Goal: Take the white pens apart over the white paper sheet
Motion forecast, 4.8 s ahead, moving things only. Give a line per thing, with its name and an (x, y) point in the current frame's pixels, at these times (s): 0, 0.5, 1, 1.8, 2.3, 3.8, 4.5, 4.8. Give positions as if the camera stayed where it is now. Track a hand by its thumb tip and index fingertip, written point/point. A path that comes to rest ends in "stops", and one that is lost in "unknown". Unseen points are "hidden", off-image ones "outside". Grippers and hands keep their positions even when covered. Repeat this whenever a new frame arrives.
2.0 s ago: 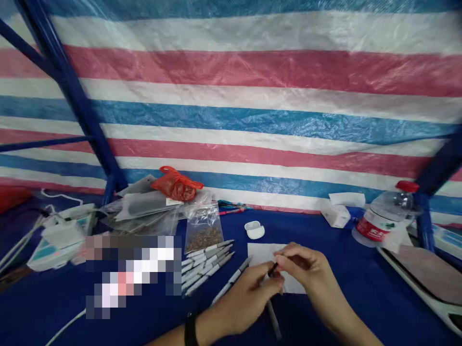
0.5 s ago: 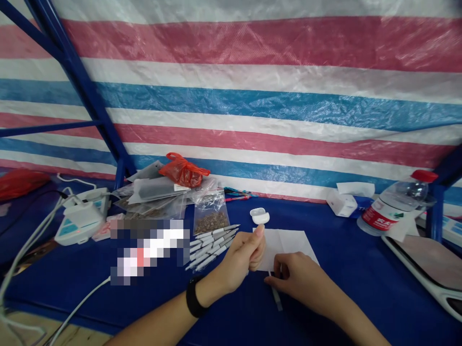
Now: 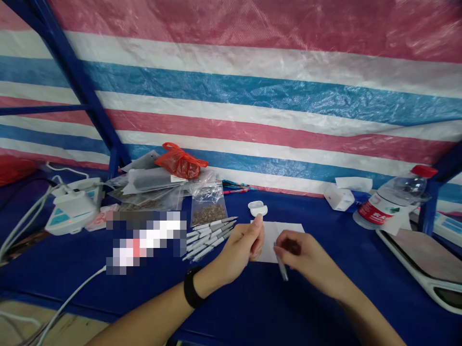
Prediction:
white pen: (271, 237) (272, 232) (276, 236) (260, 245) (260, 242) (265, 230) (267, 232) (270, 234)
grey pen grip section: (282, 266) (303, 207) (293, 218) (267, 239) (270, 238) (280, 225) (284, 223) (287, 228)
left hand: (261, 214)/(252, 252) (276, 232)/(275, 265) (276, 235)/(280, 266) (281, 251)/(264, 252) (269, 240)/(262, 244) (261, 232)/(259, 235) (263, 234)/(260, 237) (263, 237)/(260, 238)
right hand: (271, 250)/(277, 257) (312, 195)/(310, 201) (300, 205)/(297, 209) (269, 235)/(268, 235) (268, 232)/(273, 242) (280, 206)/(291, 237) (271, 214)/(276, 228) (272, 211)/(284, 240)

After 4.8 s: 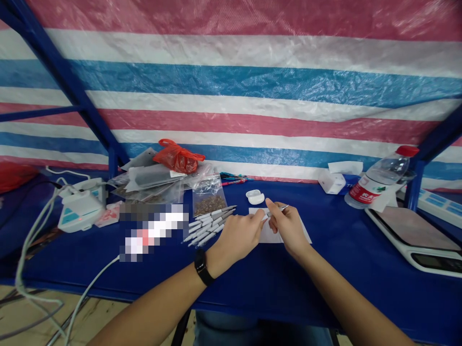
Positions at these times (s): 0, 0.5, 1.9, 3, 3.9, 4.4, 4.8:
bunch of white pens: (208, 225) (208, 225) (226, 220) (209, 225) (202, 196) (214, 202) (222, 198)
white paper sheet: (276, 227) (276, 227) (276, 227) (266, 223) stops
white pen with grey grip: (220, 244) (220, 244) (220, 244) (245, 220) hidden hidden hidden
left hand: (260, 221)/(257, 222) (260, 221)/(258, 221) (225, 238)/(219, 218) (231, 228)/(233, 217) (208, 192)/(204, 189) (218, 203)/(202, 179) (223, 199)/(208, 177)
right hand: (265, 197)/(277, 222) (261, 200)/(276, 218) (269, 202)/(273, 214) (265, 226)/(260, 220) (266, 226)/(257, 218) (264, 227)/(256, 219) (270, 232)/(261, 223)

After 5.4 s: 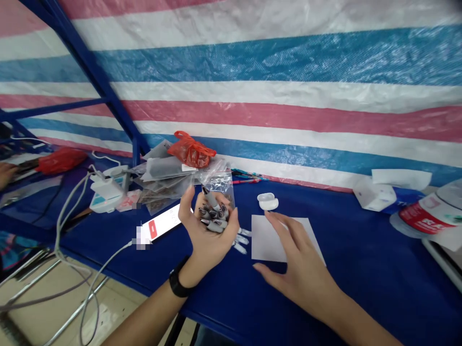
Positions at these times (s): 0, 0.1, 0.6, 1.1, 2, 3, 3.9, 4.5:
bunch of white pens: (219, 217) (220, 221) (217, 224) (221, 226) (225, 227) (208, 235) stops
white pen: hidden hidden hidden hidden hidden (264, 221) (273, 237) (274, 235)
grey pen grip section: hidden hidden hidden hidden hidden (274, 209) (290, 228) (293, 228)
left hand: (240, 208)/(202, 183) (250, 210)/(198, 173) (241, 225)/(233, 212) (237, 214)/(228, 210) (238, 229)/(236, 208) (261, 229)/(261, 232) (279, 234)/(278, 248) (280, 239)/(281, 248)
right hand: (262, 254)/(263, 214) (236, 267)/(238, 214) (215, 236)/(209, 219) (213, 244)/(219, 223) (288, 223)/(286, 206) (279, 239)/(279, 222) (285, 225)/(293, 237) (279, 225)/(282, 222)

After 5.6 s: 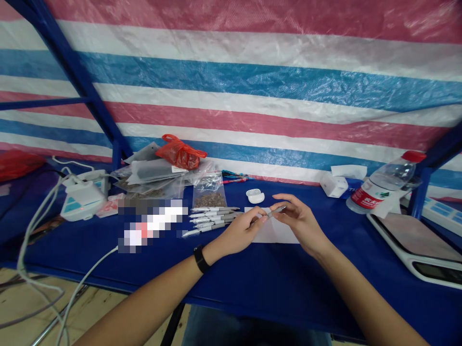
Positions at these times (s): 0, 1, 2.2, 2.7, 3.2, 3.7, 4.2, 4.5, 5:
white paper sheet: (276, 227) (276, 227) (276, 227) (276, 227) (276, 227) (274, 218) (272, 217) stops
white pen: (260, 216) (256, 217) (253, 215) (252, 216) (251, 216) (254, 230) (258, 253) stops
grey pen grip section: (277, 210) (292, 201) (278, 219) (286, 218) (302, 207) (287, 240) (281, 254) (274, 258) (274, 258)
thin pen refill: hidden (272, 211) (269, 207) (268, 209) (283, 201) (278, 257) (269, 266) stops
left hand: (267, 217)/(266, 223) (265, 215)/(271, 218) (260, 213)/(266, 215) (261, 214)/(266, 217) (257, 215)/(260, 220) (258, 215)/(259, 217) (262, 230)/(257, 237) (233, 220)/(228, 222) (223, 228)/(224, 229)
right hand: (270, 213)/(272, 199) (291, 197)/(292, 189) (268, 220)/(270, 225) (275, 206)/(270, 209) (296, 188)/(297, 197) (267, 230)/(276, 237) (268, 246)/(271, 239) (273, 221)/(274, 215) (276, 213)/(275, 212)

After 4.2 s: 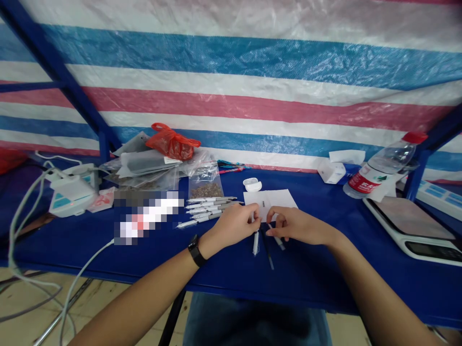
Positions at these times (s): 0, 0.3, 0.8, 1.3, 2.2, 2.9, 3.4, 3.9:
white pen: hidden (221, 204) (224, 213) (248, 217) (264, 211) (259, 205) (262, 207) (255, 203)
left hand: (260, 219)/(255, 225) (231, 210)/(226, 212) (220, 218)/(221, 219) (253, 213)/(257, 213) (274, 212)/(260, 223) (267, 205)/(267, 215) (267, 202)/(261, 219) (265, 198)/(260, 213)
right hand: (266, 234)/(269, 227) (271, 209)/(272, 203) (274, 201)/(273, 201) (255, 208)/(263, 223) (284, 191)/(285, 208) (274, 201)/(272, 200) (273, 200)/(271, 195) (266, 200)/(266, 202)

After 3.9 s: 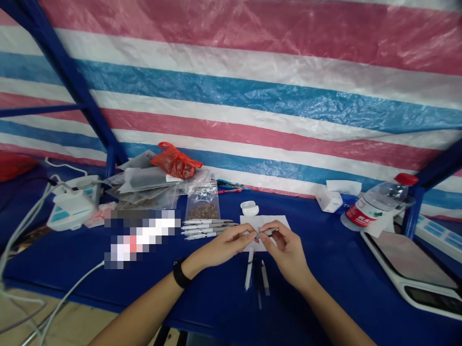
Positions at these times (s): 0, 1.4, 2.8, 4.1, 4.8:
white pen: (250, 235) (251, 232) (246, 235) (246, 227) (241, 269)
grey pen grip section: (269, 232) (268, 230) (286, 227) (277, 231) (272, 263)
thin pen refill: hidden hidden (266, 227) (261, 222) (262, 275)
left hand: (259, 233)/(254, 244) (258, 233)/(256, 234) (255, 231)/(259, 231) (252, 227)/(254, 230) (250, 246)/(249, 248)
right hand: (260, 234)/(260, 234) (263, 231)/(265, 224) (286, 216)/(286, 215) (269, 221)/(270, 223) (261, 255)/(268, 260)

